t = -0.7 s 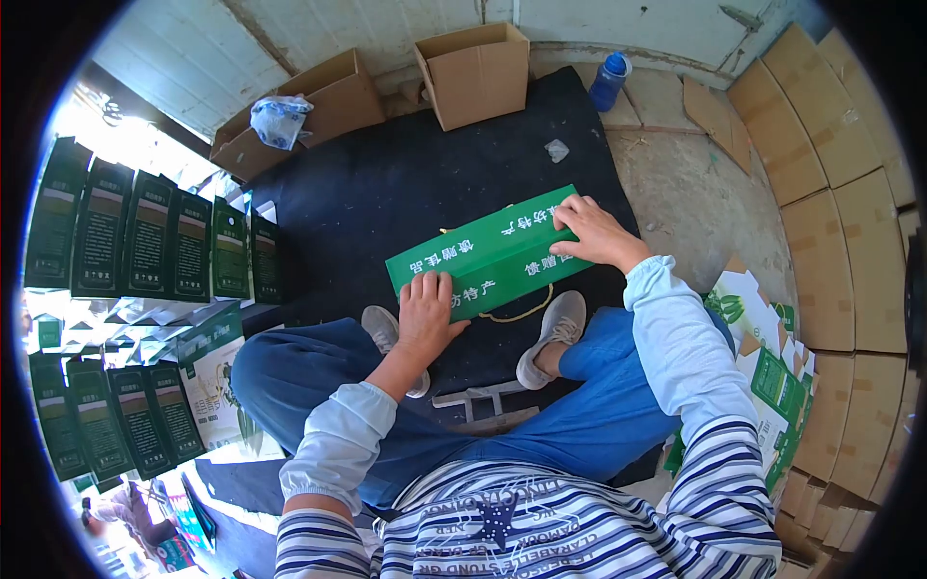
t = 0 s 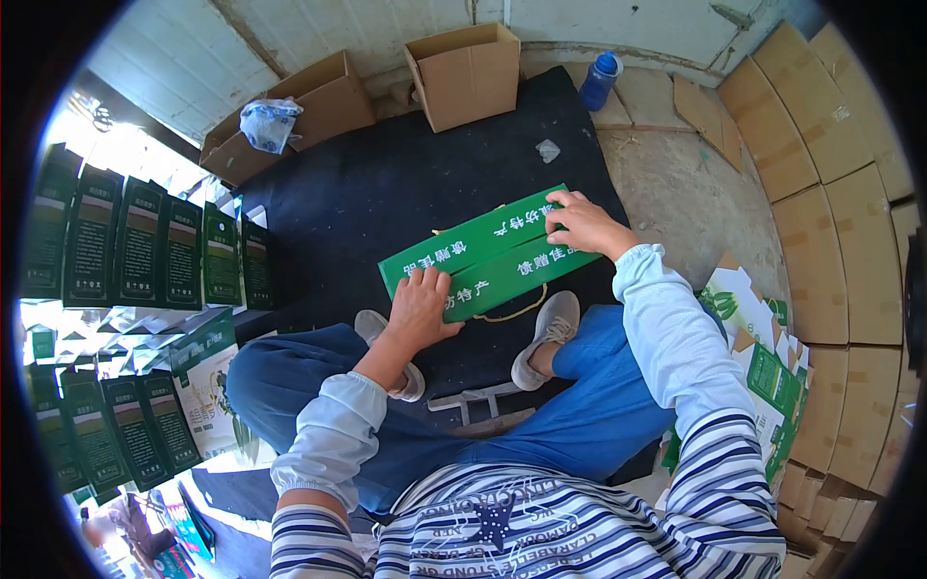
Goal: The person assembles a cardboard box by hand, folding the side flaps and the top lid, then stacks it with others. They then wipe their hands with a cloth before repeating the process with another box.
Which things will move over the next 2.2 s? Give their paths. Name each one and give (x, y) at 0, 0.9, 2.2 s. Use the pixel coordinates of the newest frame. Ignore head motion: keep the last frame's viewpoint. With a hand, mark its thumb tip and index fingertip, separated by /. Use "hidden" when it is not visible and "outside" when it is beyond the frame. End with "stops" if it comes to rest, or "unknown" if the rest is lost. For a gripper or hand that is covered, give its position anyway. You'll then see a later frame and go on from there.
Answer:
green cardboard gift box with rope handles: (488, 256) (486, 258) (440, 116)
left hand: (457, 323)/(443, 284) (489, 311)/(468, 258) (342, 224)/(283, 189)
right hand: (554, 242)/(557, 233) (551, 240)/(555, 231) (627, 115)/(607, 119)

